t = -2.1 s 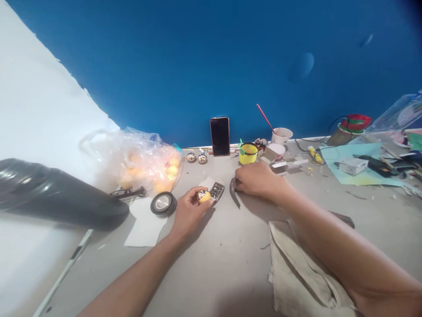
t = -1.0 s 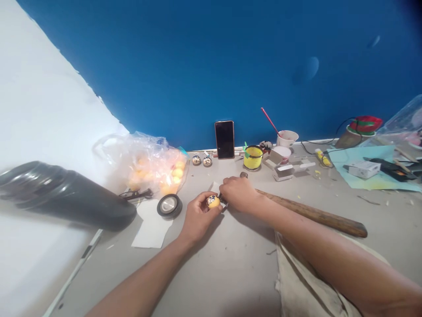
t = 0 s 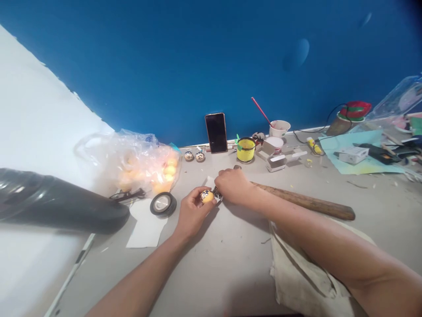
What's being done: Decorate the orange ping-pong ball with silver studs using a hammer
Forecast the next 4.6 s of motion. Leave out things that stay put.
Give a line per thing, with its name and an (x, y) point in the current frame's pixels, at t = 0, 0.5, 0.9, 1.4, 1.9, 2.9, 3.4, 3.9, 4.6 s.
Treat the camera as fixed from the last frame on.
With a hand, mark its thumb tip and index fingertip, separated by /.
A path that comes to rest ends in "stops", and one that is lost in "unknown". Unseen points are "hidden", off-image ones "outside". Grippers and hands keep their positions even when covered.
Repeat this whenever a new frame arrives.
studded orange ping-pong ball: (207, 196) (206, 196) (204, 195) (204, 194) (196, 189) (199, 191) (199, 192) (199, 194) (197, 196)
left hand: (216, 199)/(212, 191) (216, 198)/(211, 190) (214, 197)/(209, 189) (214, 197)/(208, 188) (204, 192)/(199, 181) (209, 194)/(201, 186) (209, 195)/(201, 187) (207, 195)/(200, 188) (207, 196)/(199, 193)
right hand: (222, 186)/(222, 187) (220, 186)/(219, 187) (213, 187)/(214, 186) (217, 182)/(213, 184) (212, 176)/(211, 175) (204, 193)/(206, 191) (204, 193)/(206, 192) (204, 195)/(206, 194) (206, 196)/(207, 197)

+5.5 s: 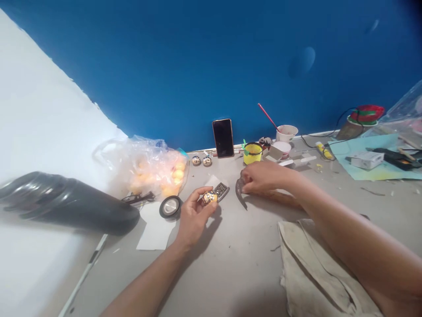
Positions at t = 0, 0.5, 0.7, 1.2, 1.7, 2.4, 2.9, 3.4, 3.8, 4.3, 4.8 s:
studded orange ping-pong ball: (210, 198) (208, 201) (207, 197) (208, 200) (209, 203) (211, 204) (201, 197) (207, 206) (216, 216) stops
claw hammer with wooden handle: (287, 199) (289, 196) (293, 183) (283, 189) (279, 190) (280, 185) (310, 183) (293, 190) stops
left hand: (217, 202)/(212, 191) (209, 199)/(212, 191) (212, 199)/(211, 187) (217, 201)/(212, 203) (217, 204)/(213, 205) (217, 205)/(215, 201) (209, 200)/(206, 186) (212, 204)/(216, 205) (218, 210)/(223, 213) stops
right hand: (243, 192)/(250, 188) (259, 191)/(258, 186) (252, 174)/(253, 176) (224, 189)/(228, 192) (225, 189)/(225, 193) (229, 189)/(234, 194) (259, 190)/(256, 186) (236, 181)/(236, 183) (231, 196)/(230, 195) (229, 196)/(228, 196) (226, 196)/(227, 198)

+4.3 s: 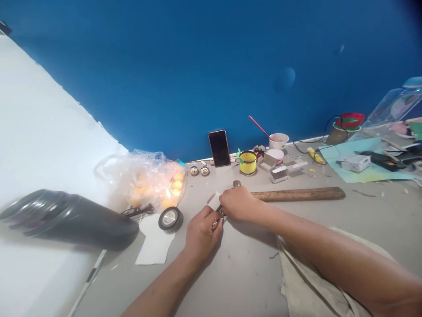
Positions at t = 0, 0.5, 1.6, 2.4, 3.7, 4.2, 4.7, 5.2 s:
studded orange ping-pong ball: (215, 225) (214, 224) (203, 212) (204, 203) (206, 206) stops
left hand: (217, 218)/(221, 222) (217, 217)/(221, 220) (206, 211)/(209, 206) (211, 208)/(205, 196) (213, 210)/(207, 200) (211, 212)/(206, 202) (217, 213)/(209, 201) (208, 208)/(207, 202)
right hand: (227, 205)/(226, 205) (224, 205)/(225, 206) (218, 197)/(217, 195) (213, 202)/(213, 202) (211, 206)/(214, 205) (210, 208)/(212, 207) (209, 209)/(215, 206) (253, 205)/(253, 197)

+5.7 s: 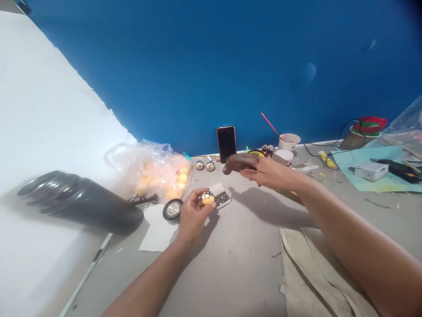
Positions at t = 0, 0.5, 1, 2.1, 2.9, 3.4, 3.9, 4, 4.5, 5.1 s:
studded orange ping-pong ball: (207, 198) (213, 201) (210, 201) hidden hidden (209, 191) (203, 191) (205, 189) (203, 190) (199, 188)
claw hammer with wooden handle: (287, 189) (287, 192) (307, 186) (301, 195) (304, 195) (303, 193) (294, 195) stops
left hand: (215, 204)/(209, 191) (220, 206)/(215, 195) (217, 205)/(211, 193) (223, 195)/(223, 206) (221, 194)/(220, 204) (219, 191)/(220, 194) (214, 189)/(213, 190) (215, 189)/(213, 189) (216, 189)/(213, 187) (207, 181)/(206, 181)
right hand: (244, 174)/(239, 178) (230, 188)/(227, 192) (264, 192)/(260, 189) (258, 200)/(254, 192) (256, 201)/(254, 192) (256, 194)/(254, 190) (213, 182)/(217, 186) (217, 183)/(219, 185) (214, 178)/(219, 181) (210, 180)/(211, 179)

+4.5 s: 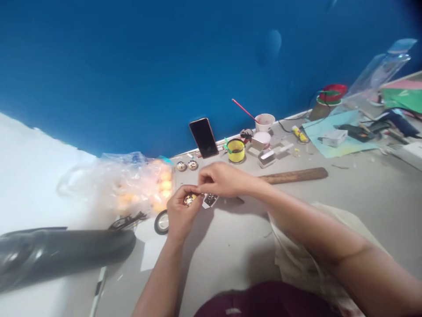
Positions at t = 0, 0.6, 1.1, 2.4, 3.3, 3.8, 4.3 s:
studded orange ping-pong ball: (190, 200) (184, 201) (183, 193) (190, 196) (190, 198) (179, 199) (185, 200)
left hand: (203, 194)/(199, 193) (191, 191)/(190, 191) (191, 190)/(192, 188) (197, 198)/(188, 189) (196, 199)/(188, 192) (188, 201)/(175, 191) (193, 201)/(183, 192)
right hand: (197, 188)/(203, 189) (193, 190)/(195, 189) (196, 185)/(194, 187) (193, 195)/(194, 194) (195, 199)/(196, 196) (194, 190)/(198, 189) (190, 196)/(193, 195)

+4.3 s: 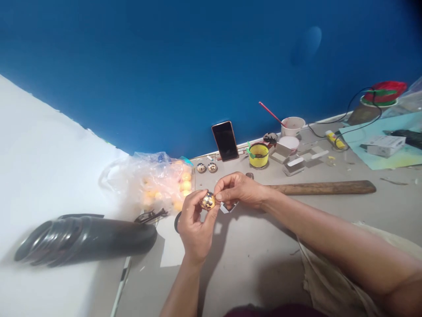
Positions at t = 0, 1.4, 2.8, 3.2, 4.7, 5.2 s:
studded orange ping-pong ball: (208, 202) (208, 204) (208, 197) (215, 202) hidden (219, 200)
claw hammer with wooden handle: (305, 188) (305, 188) (292, 185) (290, 192) (308, 182) (308, 184)
left hand: (215, 203)/(206, 193) (213, 206)/(208, 195) (217, 200)/(208, 189) (223, 202)/(217, 192) (233, 200)/(237, 206) (227, 198)/(229, 200)
right hand: (214, 199)/(215, 198) (214, 205)/(216, 202) (249, 180)/(249, 181) (227, 189)/(221, 193) (266, 198)/(254, 185) (252, 190)/(248, 185)

